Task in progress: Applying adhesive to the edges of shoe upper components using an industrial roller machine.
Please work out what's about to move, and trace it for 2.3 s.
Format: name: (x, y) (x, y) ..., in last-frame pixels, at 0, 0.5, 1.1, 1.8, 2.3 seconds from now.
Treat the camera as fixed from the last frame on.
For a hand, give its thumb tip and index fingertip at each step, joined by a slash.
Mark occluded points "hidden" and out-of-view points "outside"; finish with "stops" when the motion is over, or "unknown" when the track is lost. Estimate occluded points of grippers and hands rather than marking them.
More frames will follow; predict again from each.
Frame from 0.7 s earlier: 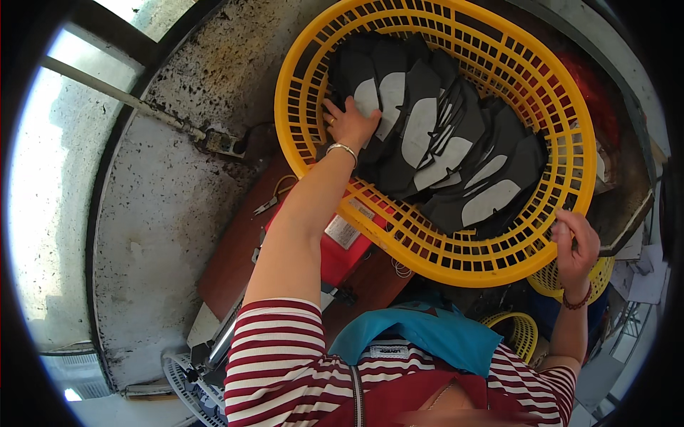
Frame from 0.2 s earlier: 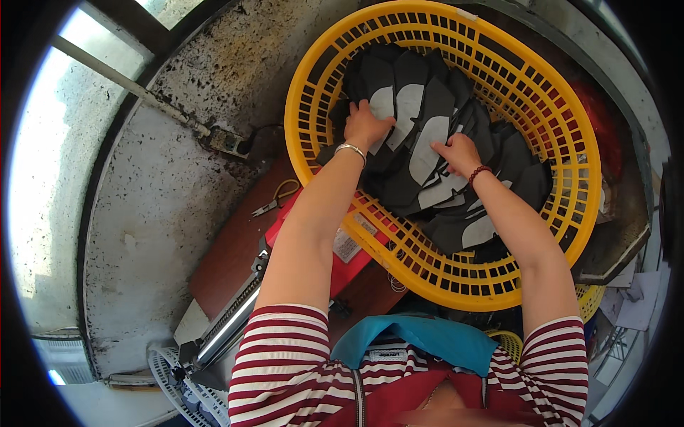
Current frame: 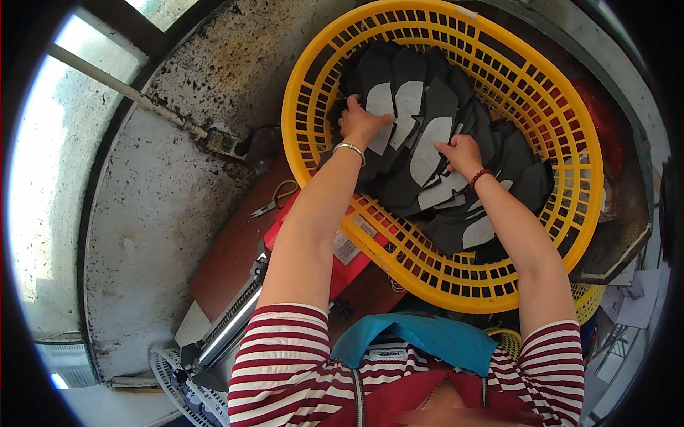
stack of black and grey shoe uppers: (376, 109) (371, 110) (382, 128) (387, 137) (329, 111)
stack of black and grey shoe uppers: (427, 146) (412, 117) (417, 129) stops
left hand: (391, 122)/(355, 102) (386, 116)/(346, 104) (401, 121)/(368, 101) (398, 129)/(369, 102) (332, 99)/(318, 89)
right hand: (436, 147)/(449, 155) (421, 114)/(428, 122) (422, 127)/(437, 133) stops

